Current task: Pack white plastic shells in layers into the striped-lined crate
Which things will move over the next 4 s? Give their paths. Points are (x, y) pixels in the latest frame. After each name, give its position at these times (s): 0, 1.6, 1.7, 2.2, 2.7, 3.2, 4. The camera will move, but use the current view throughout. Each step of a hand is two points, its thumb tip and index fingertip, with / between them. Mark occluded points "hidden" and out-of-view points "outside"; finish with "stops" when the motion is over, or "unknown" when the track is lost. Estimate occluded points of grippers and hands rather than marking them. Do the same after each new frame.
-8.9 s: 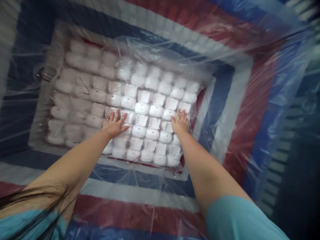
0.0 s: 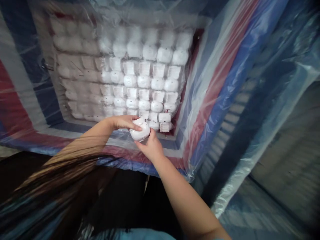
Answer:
white plastic shell: (165, 121) (165, 121) (166, 118) (167, 119) (166, 121) (168, 120) (173, 121)
white plastic shell: (140, 133) (154, 118) (154, 118) (155, 120) (155, 120) (157, 119) (160, 122)
white plastic shell: (140, 123) (142, 116) stops
left hand: (141, 130)/(142, 126) (139, 110)/(138, 110) (140, 112)/(135, 109) (150, 124)/(136, 112) (140, 122)/(139, 110) (155, 127)/(160, 118) (143, 125)/(138, 113)
right hand: (136, 143)/(147, 129) (151, 126)/(160, 119) (153, 125)/(164, 119) (161, 126)/(173, 122) (169, 132)/(170, 129) (172, 132)/(171, 129) (169, 129)/(172, 123)

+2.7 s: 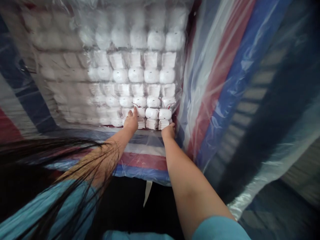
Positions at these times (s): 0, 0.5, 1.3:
left hand: (136, 121)/(134, 107) (153, 125)/(158, 114) (140, 124)/(133, 110)
right hand: (169, 128)/(170, 125) (172, 128)/(171, 125) (166, 126)/(169, 119)

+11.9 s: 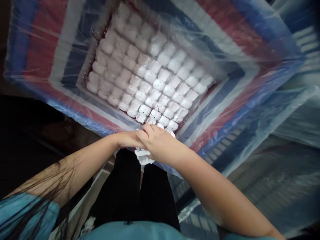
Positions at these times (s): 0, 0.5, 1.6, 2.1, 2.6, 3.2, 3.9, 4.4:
white plastic shell with wires: (167, 135) (158, 123) (186, 115) (183, 112) (189, 111) stops
white plastic shell with wires: (152, 139) (146, 124) (132, 105) (148, 111) (168, 114) (174, 106) stops
white plastic shell with wires: (143, 153) (139, 129) (114, 108) (135, 112) (155, 115) (167, 95) (164, 101) (164, 100)
left hand: (149, 151)/(149, 146) (142, 136)/(146, 129) (126, 120)/(121, 110) (144, 122)/(138, 115) (164, 129)/(155, 116) (167, 101)/(163, 97) (160, 106)/(157, 104) (158, 106)/(156, 97)
right hand: (148, 150)/(140, 137) (144, 143)/(139, 134) (182, 117)/(193, 109) (181, 113)/(186, 108) (161, 115)/(168, 110) (169, 105)/(180, 103) (187, 112)/(190, 116) (183, 112)/(186, 116)

